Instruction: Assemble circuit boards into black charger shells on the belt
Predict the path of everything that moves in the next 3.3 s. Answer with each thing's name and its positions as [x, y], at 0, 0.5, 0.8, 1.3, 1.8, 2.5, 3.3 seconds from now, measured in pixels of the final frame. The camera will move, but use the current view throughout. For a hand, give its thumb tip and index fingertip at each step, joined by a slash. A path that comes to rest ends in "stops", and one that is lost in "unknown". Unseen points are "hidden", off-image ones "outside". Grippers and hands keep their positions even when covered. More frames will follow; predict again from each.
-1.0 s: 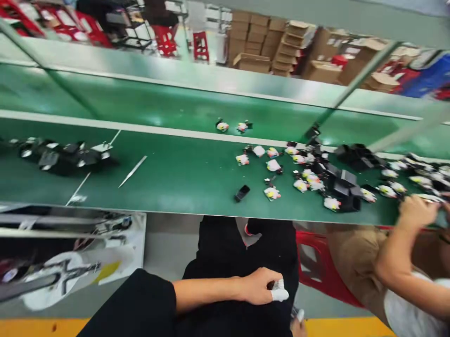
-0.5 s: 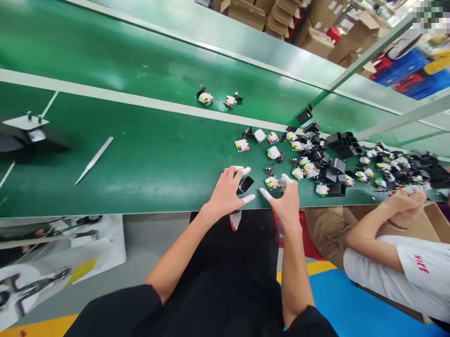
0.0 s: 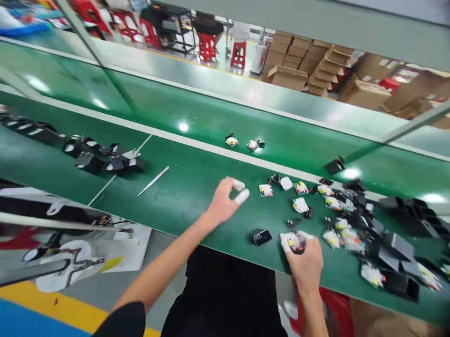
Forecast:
black charger shell: [262, 238] [262, 238] [262, 238] [262, 238] [262, 238] [261, 241] [290, 301]
circuit board with white pad: [293, 242] [291, 242] [290, 243] [291, 241] [312, 243] [327, 295] [318, 326]
circuit board with white pad: [231, 141] [231, 130] [229, 141] [226, 161] [222, 185] [226, 187] [226, 187]
circuit board with white pad: [253, 145] [253, 145] [249, 139] [239, 138] [230, 186] [235, 191] [235, 191]
left hand: [246, 190]/[243, 186] [235, 135]/[233, 132] [242, 142]/[238, 136] [235, 145]/[231, 139] [230, 193]/[223, 177] [266, 245]/[272, 235] [306, 334]/[313, 286]
right hand: [286, 235]/[297, 234] [289, 239]/[294, 234] [289, 241]/[292, 237] [290, 240]/[292, 236] [311, 244]/[313, 237] [346, 319]/[334, 278] outside/[334, 305]

